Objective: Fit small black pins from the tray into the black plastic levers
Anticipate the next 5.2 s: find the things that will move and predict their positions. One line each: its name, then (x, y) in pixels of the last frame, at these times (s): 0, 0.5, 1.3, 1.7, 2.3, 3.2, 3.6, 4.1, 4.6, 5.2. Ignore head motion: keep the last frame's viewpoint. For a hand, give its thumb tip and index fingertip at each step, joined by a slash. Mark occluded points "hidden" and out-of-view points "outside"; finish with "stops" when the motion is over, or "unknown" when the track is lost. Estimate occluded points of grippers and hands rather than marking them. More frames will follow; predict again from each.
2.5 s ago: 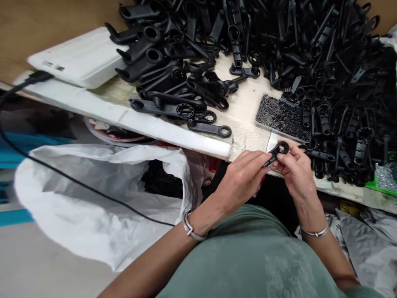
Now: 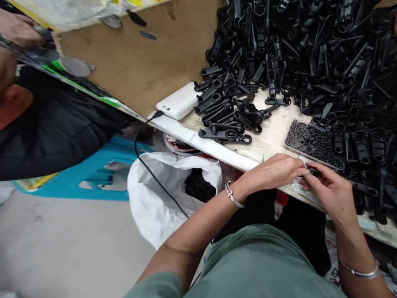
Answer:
black plastic lever: (309, 171) (297, 172) (302, 175) stops
small black pin: hidden hidden hidden hidden hidden (322, 143) (323, 146) (316, 145) (314, 144) (324, 160)
left hand: (308, 171)/(301, 178) (290, 176)/(289, 173) (302, 141)/(299, 152) (301, 139)/(302, 144) (301, 139)/(302, 142) (310, 144)/(312, 140) (311, 146)/(312, 142) (311, 145)/(314, 145) (307, 140)/(307, 137) (314, 154)/(310, 146)
right hand: (305, 174)/(305, 165) (316, 161)/(311, 163) (316, 151)/(314, 151) (317, 148)/(311, 149) (316, 148)/(312, 149) (322, 146)/(319, 140) (323, 146)/(322, 145) (315, 145)/(316, 151) (312, 145)/(311, 147) (325, 163)/(324, 158)

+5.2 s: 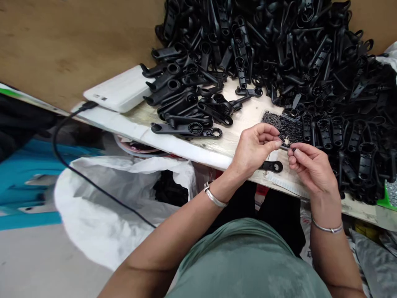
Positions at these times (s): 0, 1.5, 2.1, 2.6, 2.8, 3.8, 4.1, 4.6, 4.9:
small black pin: (292, 149) (288, 160) (292, 164) (295, 165) (296, 166) (290, 167) (290, 167) (284, 162) (284, 162)
left hand: (283, 144)/(278, 136) (288, 162)/(282, 152) (290, 164)/(284, 154) (295, 166)/(284, 154) (297, 166)/(284, 155) (290, 169)/(286, 158) (293, 170)/(285, 159) (285, 165)/(280, 157) (281, 165)/(282, 158)
right hand: (292, 151)/(292, 147) (289, 162)/(288, 157) (292, 167)/(294, 163) (296, 168)/(295, 163) (296, 170)/(295, 164) (288, 172)/(292, 168) (289, 170)/(291, 169) (285, 164)/(282, 164) (285, 164)/(284, 164)

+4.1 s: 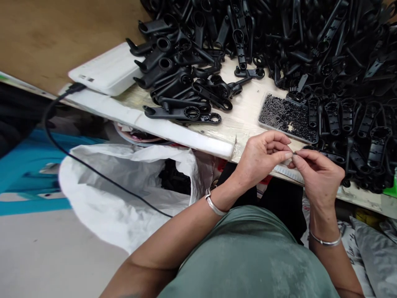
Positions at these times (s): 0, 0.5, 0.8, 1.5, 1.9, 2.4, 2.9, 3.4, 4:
small black pin: (294, 153) (287, 148) (288, 149) (289, 159) (288, 159) (288, 158) (288, 159) (286, 160) (282, 159)
left hand: (297, 156)/(289, 145) (288, 151)/(284, 142) (284, 151)/(285, 143) (275, 152)/(279, 154) (276, 153)/(280, 157) (274, 152)/(279, 158) (269, 155)/(276, 154) (267, 162)/(273, 164) (269, 160)/(275, 161)
right hand: (292, 157)/(294, 156) (288, 151)/(285, 151) (289, 151)/(287, 151) (289, 161)/(289, 160) (289, 161)/(287, 162) (288, 160)/(287, 161) (289, 161)/(287, 160) (289, 162)/(285, 165) (285, 162)/(282, 164)

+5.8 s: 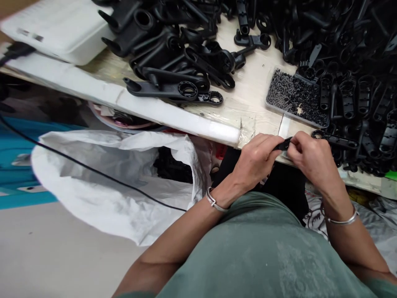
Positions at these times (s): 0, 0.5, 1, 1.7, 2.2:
black plastic lever: (280, 147) (293, 146) (294, 149) (292, 150) (291, 146)
left hand: (278, 147)/(285, 144) (289, 150)/(294, 146) (289, 155)/(295, 151) (290, 154)/(297, 151) (289, 153)/(296, 147)
right hand: (293, 146)/(289, 149) (300, 147)/(312, 139) (300, 149)/(312, 138) (305, 143)/(307, 137) (302, 138)/(305, 134)

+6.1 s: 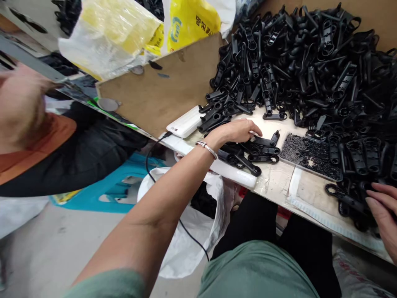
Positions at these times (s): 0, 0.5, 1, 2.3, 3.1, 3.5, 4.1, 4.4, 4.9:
black plastic lever: hidden hidden (278, 138) (298, 185) (297, 212) (291, 209) (292, 196) (294, 195) (295, 198)
left hand: (253, 135)/(263, 136) (276, 128)/(280, 130) (270, 134)/(263, 128) (290, 190)/(295, 185) (295, 187)/(299, 188) (294, 187)/(297, 193) (293, 202)/(298, 198) (293, 203)/(299, 195) (294, 204)/(300, 205)

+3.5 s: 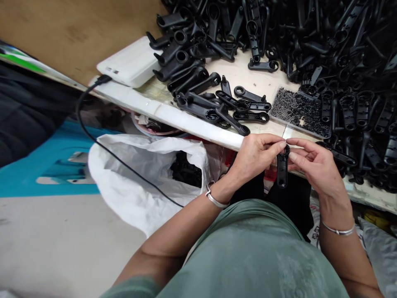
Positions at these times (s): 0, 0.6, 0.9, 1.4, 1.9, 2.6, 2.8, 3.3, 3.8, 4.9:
black plastic lever: (282, 166) (283, 153) (285, 153) (286, 156) (286, 159) (281, 151) (279, 153) (278, 153) (278, 152) (283, 147)
left hand: (286, 144)/(289, 150) (284, 159)/(288, 156) (283, 160)/(289, 153) (285, 161)/(290, 162) (285, 162)/(290, 169) (282, 155)/(287, 153) (278, 155)/(286, 151) (274, 156)/(282, 149) (272, 157)/(283, 152) (265, 144)/(275, 141)
right hand: (287, 154)/(285, 142) (292, 150)/(297, 141) (291, 153)/(296, 141) (294, 155)/(292, 143) (297, 159)/(285, 150) (285, 157)/(281, 144) (281, 154)/(278, 143) (281, 153)/(279, 139) (282, 152)/(282, 134) (292, 155)/(296, 148)

